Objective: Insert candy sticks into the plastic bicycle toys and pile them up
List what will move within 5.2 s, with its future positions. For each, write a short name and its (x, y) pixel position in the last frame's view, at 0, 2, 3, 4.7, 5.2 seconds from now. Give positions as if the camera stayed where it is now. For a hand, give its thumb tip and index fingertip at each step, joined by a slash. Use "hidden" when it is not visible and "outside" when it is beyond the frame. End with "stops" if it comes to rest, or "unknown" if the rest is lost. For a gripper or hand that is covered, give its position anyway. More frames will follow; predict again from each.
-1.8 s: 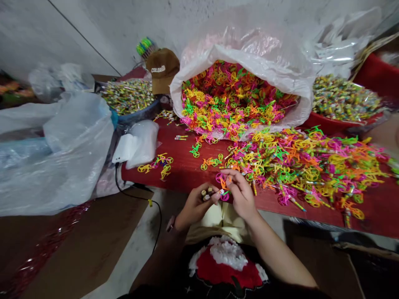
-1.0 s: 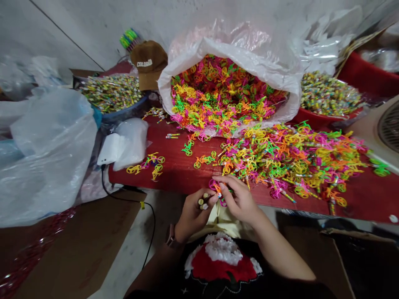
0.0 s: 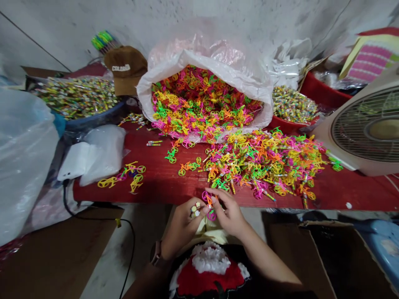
small bunch of candy sticks: (196, 209) hidden (174, 205) hidden (165, 194)
orange bicycle toy with yellow wheels: (187, 169) (172, 175) (186, 195) hidden hidden
green bicycle toy with yellow wheels: (198, 164) (198, 164) (198, 164) (198, 164) (186, 172)
right hand: (212, 198)/(205, 189) (179, 177)/(179, 173) (191, 187)/(199, 196) (227, 154)/(229, 161) (185, 181)/(180, 179)

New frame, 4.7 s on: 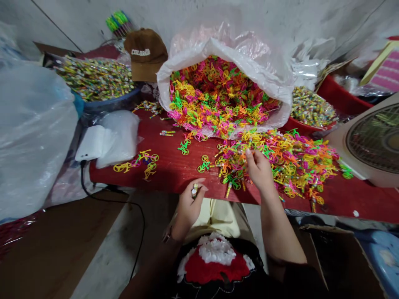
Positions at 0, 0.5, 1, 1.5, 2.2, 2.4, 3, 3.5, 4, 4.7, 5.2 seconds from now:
small bunch of candy sticks: hidden (182, 186) (188, 188) (191, 193) (203, 201) (206, 209) (190, 192) (186, 184) (195, 190) (199, 198) (202, 202)
green bicycle toy with yellow wheels: (204, 164) (197, 165) (199, 175) (205, 180) (215, 193) (216, 196) hidden hidden hidden hidden hidden
green bicycle toy with lime wheels: (184, 147) (184, 147) (184, 147) (184, 147) (184, 147) (184, 147) (184, 147) (184, 155) (202, 186) (210, 186) (210, 189)
right hand: (247, 152)/(247, 160) (199, 175)/(193, 172) (201, 179)/(197, 176) (202, 178)/(200, 165) (214, 176)/(211, 175) (214, 177)/(212, 177) (221, 150)/(224, 152) (185, 152)/(182, 154) (200, 182)/(203, 184) (207, 186)/(208, 187) (208, 186)/(208, 191)

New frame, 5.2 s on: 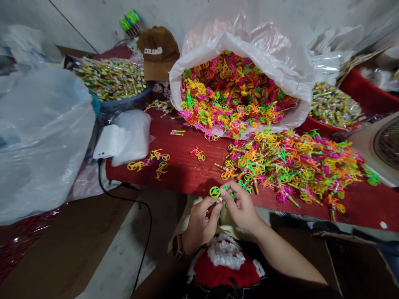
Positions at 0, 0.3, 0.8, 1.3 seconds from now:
small bunch of candy sticks: (213, 205) (217, 186) hidden hidden
green bicycle toy with lime wheels: (222, 193) (223, 182) hidden hidden
left hand: (219, 205)/(222, 207) (218, 199)/(218, 183) (247, 205)/(233, 174) (249, 206)/(235, 174)
right hand: (221, 190)/(220, 195) (225, 175)/(225, 179) (202, 154)/(200, 149) (197, 160)/(198, 156)

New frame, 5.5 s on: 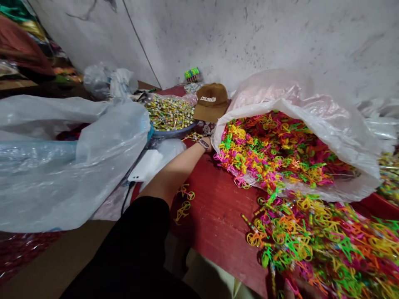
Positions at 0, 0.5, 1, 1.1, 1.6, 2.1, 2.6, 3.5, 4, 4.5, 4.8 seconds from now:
red bicycle toy: hidden (295, 291) (305, 296) outside outside outside outside outside outside outside outside
large bunch of candy sticks: hidden hidden (201, 147) (213, 184) outside outside outside outside outside outside outside

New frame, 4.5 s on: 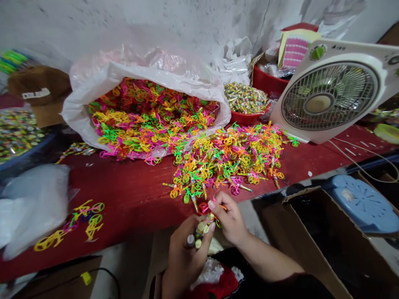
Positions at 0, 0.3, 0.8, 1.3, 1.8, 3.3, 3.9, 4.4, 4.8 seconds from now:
red bicycle toy: (208, 211) (235, 168) hidden hidden hidden hidden hidden hidden hidden
large bunch of candy sticks: (199, 232) (183, 218) (160, 215) (165, 223) (164, 217) (108, 230) (112, 232) (115, 234) (125, 240)
handful of colorful bicycle toys: hidden hidden hidden hidden (148, 140) (124, 185) stops
bright green bicycle toy: hidden hidden hidden hidden hidden (133, 219) (92, 219) (62, 219) (62, 219)
green bicycle toy with yellow wheels: hidden hidden hidden hidden hidden (103, 210) (114, 207) (129, 209) (137, 219)
left hand: (210, 223)/(208, 234) (196, 210)/(194, 211) (173, 206)/(169, 215) (173, 216)/(172, 225) (172, 210)/(171, 218) (124, 218)/(127, 225) unknown
right hand: (209, 202)/(216, 212) (241, 153)/(243, 164) (225, 117)/(224, 117) (174, 114)/(176, 109) (153, 141)/(150, 135) (130, 210)/(134, 207) (120, 212)/(111, 204) (116, 208)/(128, 199) (132, 209)/(140, 200)

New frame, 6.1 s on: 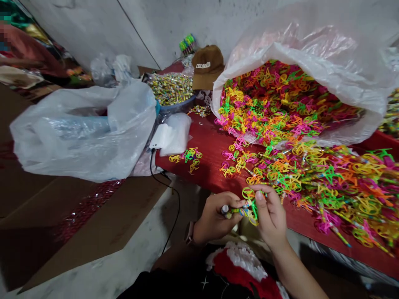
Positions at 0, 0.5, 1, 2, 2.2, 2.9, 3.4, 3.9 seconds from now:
large bunch of candy sticks: (231, 211) (229, 215) (219, 191) (225, 194) (228, 198) (231, 211) (236, 223) (231, 209)
yellow bicycle toy: hidden hidden hidden (245, 190) (245, 197) (248, 205) (250, 214) (258, 198)
left hand: (243, 213)/(241, 215) (244, 220)/(239, 219) (230, 189)/(226, 197) (238, 194)/(234, 195) (242, 198)/(238, 200) (243, 209)/(238, 219) (244, 220)/(244, 226) (241, 208)/(243, 201)
right hand: (257, 194)/(250, 189) (254, 196)/(246, 193) (316, 159)/(323, 156) (245, 173)/(247, 178) (245, 179)/(249, 187) (245, 190)/(250, 197) (247, 196)/(253, 204) (258, 180)/(264, 188)

